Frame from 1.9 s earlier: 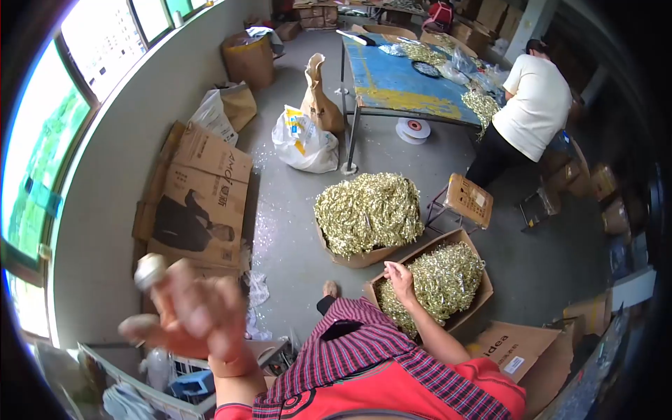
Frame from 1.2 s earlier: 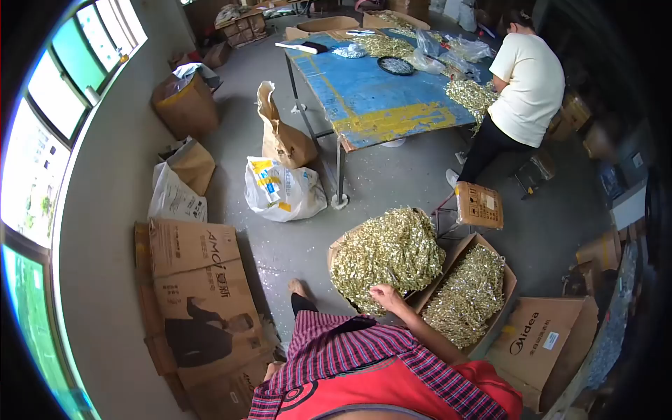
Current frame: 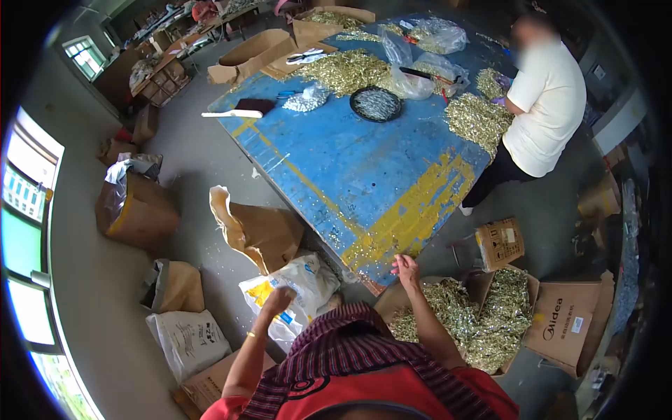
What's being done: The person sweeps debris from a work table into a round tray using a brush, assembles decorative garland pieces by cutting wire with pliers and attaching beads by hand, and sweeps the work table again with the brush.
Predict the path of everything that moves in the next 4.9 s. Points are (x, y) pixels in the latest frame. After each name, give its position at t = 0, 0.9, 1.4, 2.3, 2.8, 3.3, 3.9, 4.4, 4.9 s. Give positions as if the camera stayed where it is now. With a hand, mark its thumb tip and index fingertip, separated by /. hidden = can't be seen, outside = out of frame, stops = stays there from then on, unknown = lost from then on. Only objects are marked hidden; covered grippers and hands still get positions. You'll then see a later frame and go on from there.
round black tray of metal scraps: (375, 104) (375, 112) (374, 155) (389, 176) (411, 221) (479, 237) (469, 208) (469, 208) (466, 212)
hand brush with dark bristles: (244, 109) (244, 109) (244, 109) (289, 133) (356, 156) (418, 133) (459, 155) (468, 183) (458, 184)
left hand: (292, 296)/(294, 298) (358, 121)/(357, 126) (345, 155)/(341, 157) (305, 142)/(307, 131) (324, 170)/(323, 160) (412, 136)/(407, 127) (450, 157)/(449, 153) (457, 180)/(461, 176) (447, 191)/(450, 185)
right hand: (397, 258)/(395, 258) (418, 163)/(412, 166) (404, 152)/(398, 161) (424, 173)/(417, 179) (449, 229)/(436, 228) (501, 250)/(496, 253) (490, 214)/(484, 218) (492, 210)/(485, 214) (487, 217)/(479, 219)

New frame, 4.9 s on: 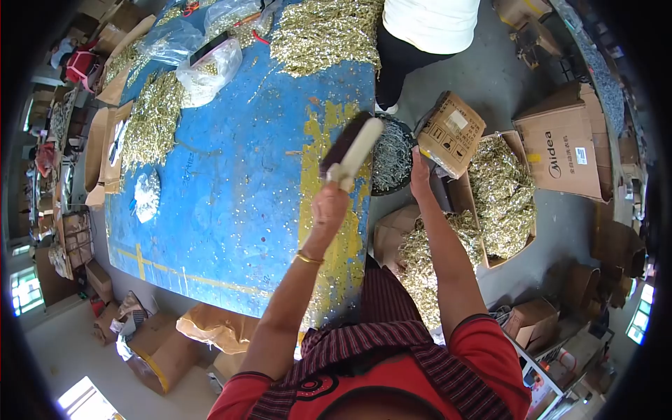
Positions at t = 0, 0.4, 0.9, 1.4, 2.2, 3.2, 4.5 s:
round black tray of metal scraps: (387, 154) (389, 159) (393, 188) (387, 227) (386, 253) (372, 308) (364, 325)
hand brush with dark bristles: (349, 160) (265, 189) (375, 218) (305, 217) (275, 180) (282, 295) (290, 311)
left hand: (342, 182)/(340, 169) (270, 224)/(270, 204) (356, 241)/(351, 221) (295, 248)/(292, 245) (264, 206)/(261, 201) (281, 322)/(270, 309) (293, 337)/(282, 334)
right hand: (418, 150)/(410, 153) (419, 156)/(411, 160) (422, 182)/(410, 184) (418, 221)/(409, 218) (421, 248)/(411, 244) (401, 294)/(393, 293) (396, 316)/(386, 313)

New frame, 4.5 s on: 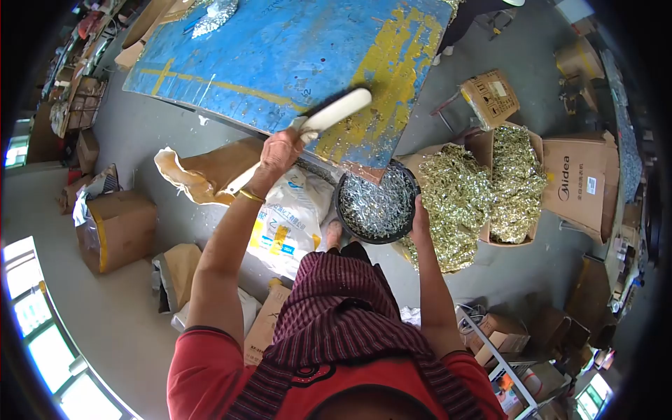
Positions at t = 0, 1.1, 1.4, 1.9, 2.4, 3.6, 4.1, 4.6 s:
round black tray of metal scraps: (377, 203) (384, 213) (393, 245) (467, 326) (539, 321) (613, 206) (616, 137) (589, 62)
hand brush with dark bristles: (323, 118) (344, 125) (351, 169) (373, 262) (403, 294) hidden (570, 149) (554, 56)
left hand: (314, 144)/(297, 145) (324, 151)/(318, 144) (336, 194)/(336, 181) (368, 280)/(364, 266) (410, 310)/(402, 305) (561, 257)/(553, 259) (583, 151)/(576, 151) (569, 63)/(563, 60)
right hand: (420, 196)/(405, 199) (423, 213)/(411, 212) (433, 254)/(420, 249) (476, 349)/(470, 337) (541, 342)/(537, 331) (620, 215)/(615, 209) (624, 148)/(618, 143) (600, 69)/(593, 66)

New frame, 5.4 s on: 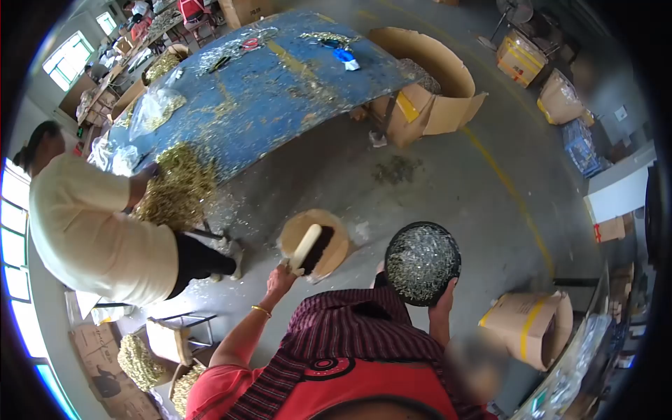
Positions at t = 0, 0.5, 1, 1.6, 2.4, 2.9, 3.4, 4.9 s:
round black tray of metal scraps: (422, 264) (414, 134) (380, 74) (377, 74) (378, 76) (353, 49) (300, 50) (301, 49)
hand brush with dark bristles: (308, 252) (329, 197) (298, 97) (294, 108) (294, 108) (303, 101) (233, 101) (211, 93)
left hand: (301, 274)/(289, 270) (332, 210)/(329, 214) (297, 96)/(295, 101) (269, 81)/(267, 82) (308, 44)/(300, 42) (298, 95)/(294, 97) (235, 89)/(234, 92) (205, 86)/(204, 90)
right hand: (456, 279)/(445, 271) (445, 142)/(433, 144) (405, 75)/(399, 83) (395, 70)/(399, 78) (397, 70)/(400, 81) (376, 42)/(378, 53) (326, 40)/(325, 53) (325, 39)/(326, 52)

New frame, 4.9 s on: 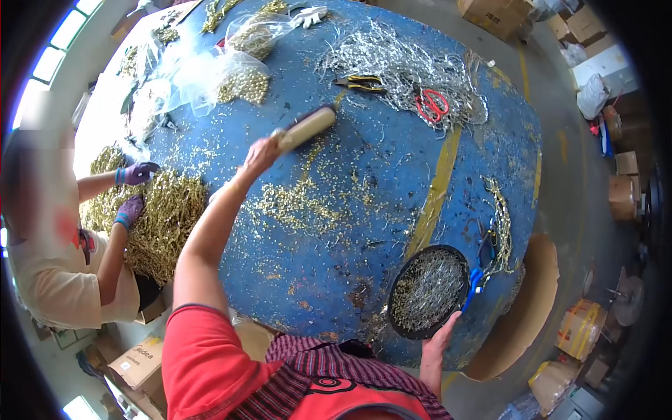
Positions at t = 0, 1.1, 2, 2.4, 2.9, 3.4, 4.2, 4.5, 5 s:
round black tray of metal scraps: (429, 292) (431, 294) (439, 311) (427, 308) stops
hand brush with dark bristles: (300, 132) (381, 134) (429, 169) (370, 171) (354, 163) stops
small wire piece with gold bead: hidden hidden hidden hidden hidden hidden hidden (477, 222) (459, 232)
left hand: (286, 139)/(284, 134) (375, 152)/(371, 132) (425, 171)/(427, 164) (366, 190)/(362, 179) (359, 183)/(347, 160) (380, 255)/(381, 248) (420, 246)/(421, 241) (467, 223)/(470, 218) (362, 269)/(363, 262)
right hand: (461, 314)/(449, 301) (462, 316)/(450, 302) (466, 335)/(455, 321) (453, 332)/(440, 322) (442, 325)/(443, 329) (473, 232)/(477, 226) (481, 240)/(494, 231) (475, 232)/(484, 225) (461, 232)/(456, 231)

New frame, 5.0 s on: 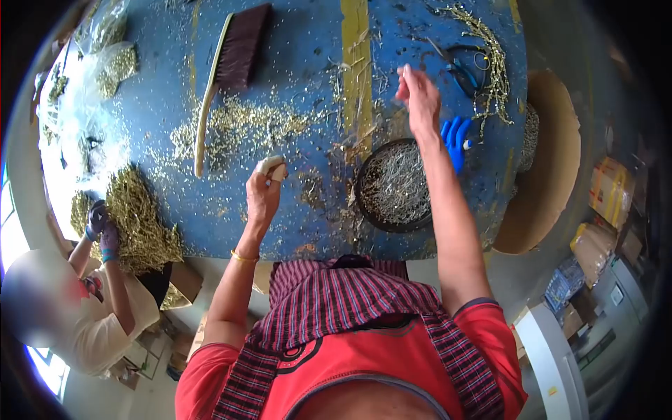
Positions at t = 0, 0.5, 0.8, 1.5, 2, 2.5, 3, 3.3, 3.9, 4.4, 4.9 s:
small wire piece with gold bead: (402, 71) (358, 144) (330, 171) (281, 199) (252, 199) (246, 151) hidden hidden hidden hidden hidden
left hand: (285, 167)/(285, 158) (341, 154)/(342, 143) (321, 180)/(306, 148) (280, 208)/(271, 191) (236, 200)/(245, 189) (122, 173)/(124, 161) (84, 96)/(89, 93) (97, 86)/(102, 87) (59, 138)/(60, 133) (69, 131)/(68, 129) (198, 108)/(193, 98)
right hand: (404, 71)/(399, 72) (381, 148)/(374, 138) (352, 170)/(342, 162) (284, 207)/(283, 194) (255, 207)/(253, 198) (259, 162)/(256, 150) (253, 162)/(254, 154) (264, 157)/(266, 150) (262, 157)/(262, 150) (266, 150)/(267, 145) outside

